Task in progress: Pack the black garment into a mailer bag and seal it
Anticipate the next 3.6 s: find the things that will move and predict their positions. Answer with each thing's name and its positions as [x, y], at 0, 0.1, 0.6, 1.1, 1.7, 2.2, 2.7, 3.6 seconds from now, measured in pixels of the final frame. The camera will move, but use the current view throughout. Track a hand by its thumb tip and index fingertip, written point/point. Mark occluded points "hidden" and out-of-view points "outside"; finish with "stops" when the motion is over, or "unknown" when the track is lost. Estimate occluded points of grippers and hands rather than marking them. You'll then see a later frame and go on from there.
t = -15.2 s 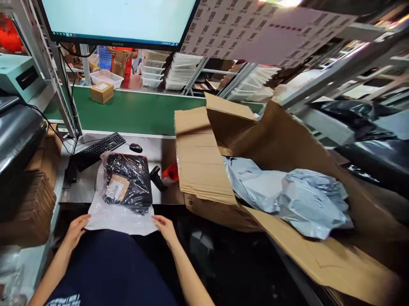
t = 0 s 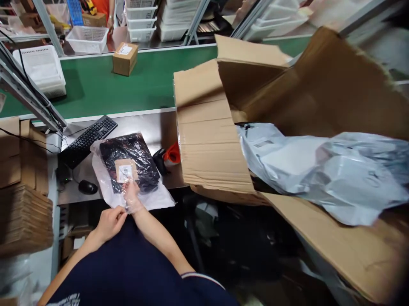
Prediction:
translucent white plastic bag: [137, 196] [137, 197] [120, 194] [138, 202] stops
flat cardboard piece with barcode label: [126, 172] [127, 178] [172, 227] [135, 179] [114, 171] [111, 168] [114, 167] [106, 168]
left hand: [124, 212]/[124, 217] [124, 213]/[124, 218] [142, 215]/[144, 195] [136, 189]/[134, 180] [120, 178]/[113, 170] [118, 174]/[109, 164] [126, 177]/[118, 168] [120, 180]/[117, 182]
right hand: [129, 173]/[130, 182] [133, 181]/[134, 190] [179, 241]/[179, 236] unknown

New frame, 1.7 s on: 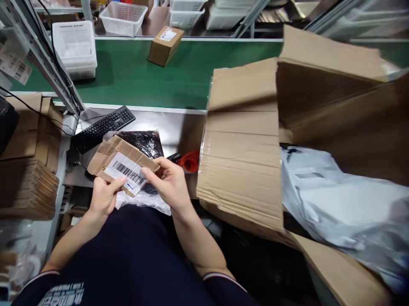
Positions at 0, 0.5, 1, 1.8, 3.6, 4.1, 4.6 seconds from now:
flat cardboard piece with barcode label: [123, 167] [121, 162] [124, 163] [116, 162] hidden hidden [93, 176]
left hand: [128, 175]/[122, 164] [126, 170]/[119, 157] [135, 176]/[128, 163] [127, 176]/[124, 178] unknown
right hand: [137, 170]/[148, 173] [136, 161]/[142, 162] [140, 162]/[143, 162] [134, 170]/[138, 162] unknown

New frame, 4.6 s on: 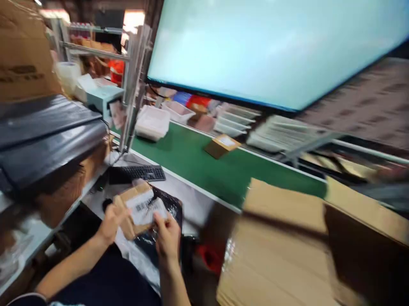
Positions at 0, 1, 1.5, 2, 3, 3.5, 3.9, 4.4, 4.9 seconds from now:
flat cardboard piece with barcode label: [137, 209] [147, 242] [143, 245] [141, 245] [132, 222] [129, 206] [125, 208] stops
black handheld barcode scanner: [187, 250] [187, 250] [187, 250] [187, 250] hidden hidden hidden [138, 251] [144, 264]
left hand: [135, 211]/[131, 206] [155, 231]/[147, 223] [151, 232]/[146, 227] [149, 234]/[141, 228] [138, 208]/[130, 208] [133, 200]/[125, 200] [132, 196]/[126, 196] [130, 198]/[126, 199] [132, 200]/[128, 200]

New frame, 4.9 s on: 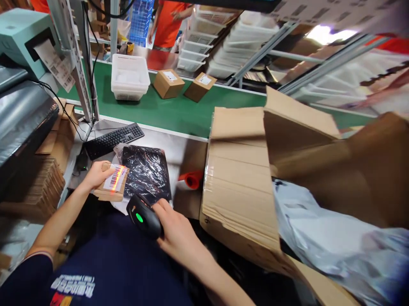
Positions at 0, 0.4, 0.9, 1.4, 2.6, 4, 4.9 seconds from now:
flat cardboard piece with barcode label: [111, 182] [118, 186] [118, 186] [117, 186] [127, 203] [123, 200] [120, 194]
black handheld barcode scanner: [144, 217] [137, 205] [141, 212] [145, 214] [166, 184] [159, 190] [152, 238]
left hand: [116, 170]/[113, 172] [123, 174]/[119, 175] [124, 175]/[119, 176] [122, 174]/[117, 175] [134, 195]/[127, 187] [129, 182]/[121, 187] [127, 180]/[120, 183]
right hand: [158, 229]/[149, 219] [148, 218]/[142, 206] [155, 225]/[146, 213] [155, 225]/[149, 216] [140, 190]/[141, 182] [146, 201]/[149, 191] [167, 244]/[157, 236]

